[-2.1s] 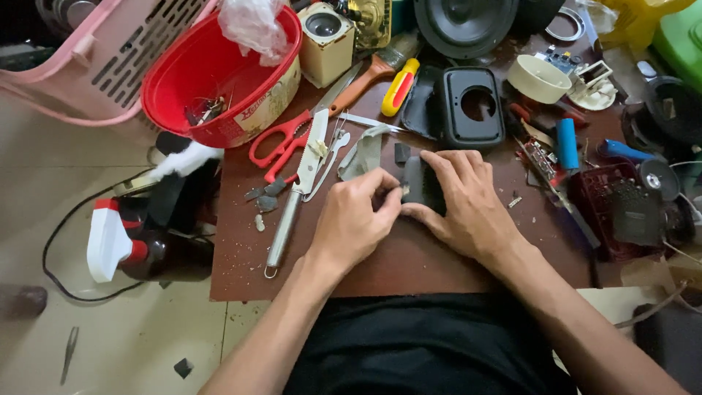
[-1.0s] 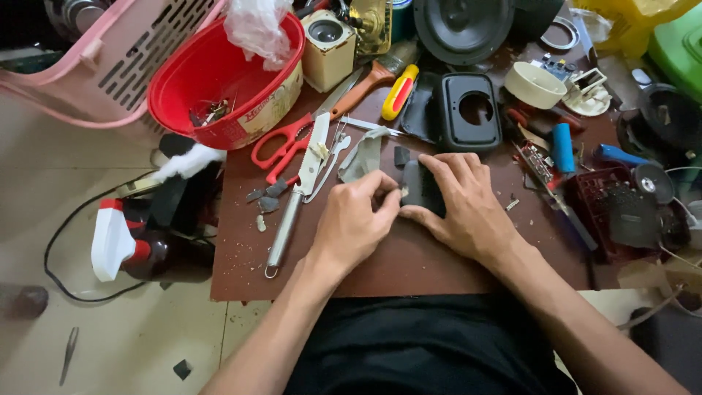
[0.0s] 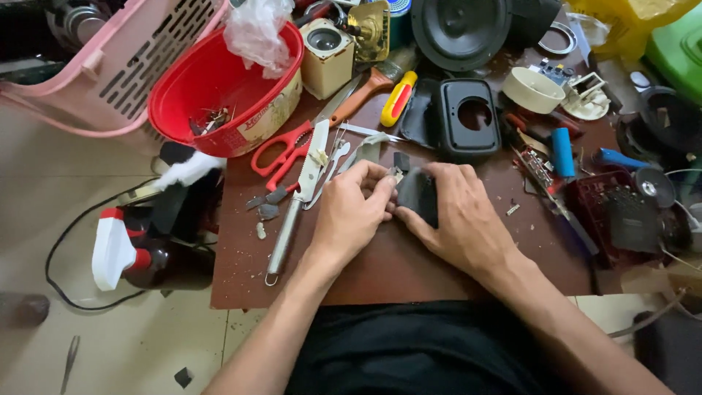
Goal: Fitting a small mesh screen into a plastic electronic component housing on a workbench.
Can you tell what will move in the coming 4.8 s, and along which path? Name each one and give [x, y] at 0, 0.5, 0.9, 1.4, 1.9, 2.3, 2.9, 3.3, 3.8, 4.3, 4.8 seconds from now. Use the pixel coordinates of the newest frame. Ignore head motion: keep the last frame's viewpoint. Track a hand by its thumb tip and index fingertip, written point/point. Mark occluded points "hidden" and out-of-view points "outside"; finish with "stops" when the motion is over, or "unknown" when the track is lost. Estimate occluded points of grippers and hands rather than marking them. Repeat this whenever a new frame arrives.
black perforated plastic housing: [418, 195] [419, 196] [420, 196] [422, 195] [423, 190] [422, 189] [424, 186] [410, 178] stops
small beige mesh piece: [397, 176] [392, 172] [397, 177] [395, 184] [397, 180] [398, 185] [393, 165] [382, 155] [378, 162] [382, 168] [381, 168]
left hand: [390, 181]/[395, 181] [388, 177]/[392, 178] [392, 181]/[398, 184] [389, 187]/[395, 189] [391, 185]/[397, 187] [392, 187]/[397, 191] [393, 172]/[395, 172] [379, 160]/[384, 161] [374, 166]/[378, 170] [379, 174]/[379, 175] [375, 171]/[374, 173]
right hand: [401, 212]/[423, 165] [415, 218]/[416, 170] [406, 218]/[417, 170] [408, 211]/[417, 173] [408, 204]/[420, 168] [408, 204]/[427, 171] [409, 193]/[430, 169] [412, 193]/[415, 160] [403, 197]/[419, 167] stops

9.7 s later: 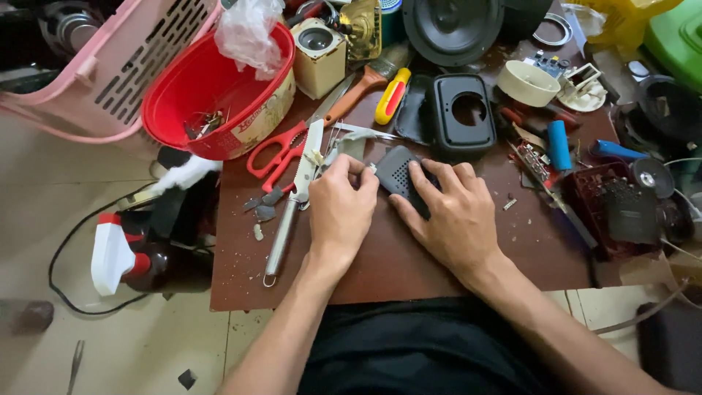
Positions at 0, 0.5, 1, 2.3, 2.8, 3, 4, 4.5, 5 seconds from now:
small beige mesh piece: [372, 168] [383, 179] [378, 168] [371, 167] [377, 163] [377, 163] [378, 172] [376, 169] [370, 171]
left hand: [364, 172]/[364, 178] [379, 180]/[375, 182] [378, 173]/[376, 177] [369, 171]/[369, 176] [379, 168]/[379, 171] [377, 167]/[378, 169] [378, 172]/[376, 180] [372, 171]/[376, 177] [369, 172]/[371, 180]
right hand: [397, 195]/[411, 166] [399, 201]/[422, 173] [398, 197]/[417, 152] [395, 195]/[413, 160] [385, 197]/[415, 150] [389, 189]/[411, 148] [390, 193]/[399, 156] stops

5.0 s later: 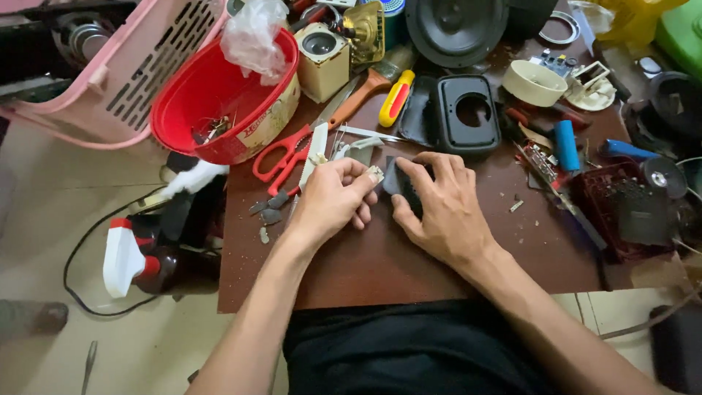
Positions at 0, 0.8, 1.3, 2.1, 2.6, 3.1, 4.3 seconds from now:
left hand: [373, 177]/[376, 184] [373, 186]/[379, 191] [373, 184]/[379, 190] [377, 179]/[381, 185] [375, 183]/[374, 187] [374, 186]/[375, 190] [361, 162]/[366, 168]

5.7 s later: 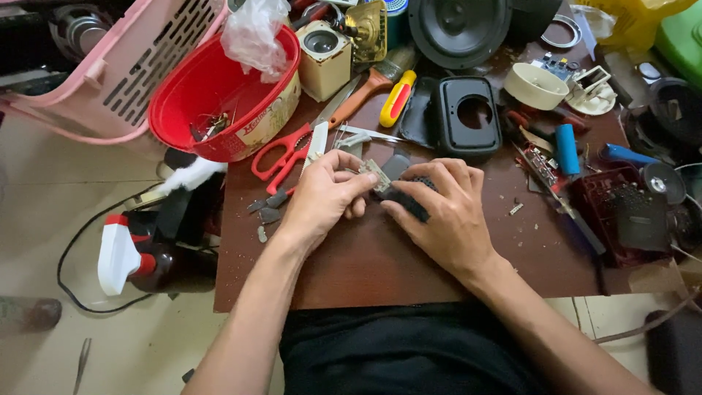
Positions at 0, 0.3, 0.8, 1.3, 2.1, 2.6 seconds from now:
small beige mesh piece: [375, 174] [379, 181] [380, 179] [383, 185] [390, 190] [385, 185]
left hand: [376, 176]/[366, 168] [380, 184]/[370, 170] [382, 183]/[376, 174] [382, 190]/[381, 177] [388, 199]/[382, 189] [385, 193]/[377, 181]
right hand: [388, 201]/[396, 185] [389, 201]/[397, 181] [392, 198]/[396, 178] [398, 194]/[396, 175] stops

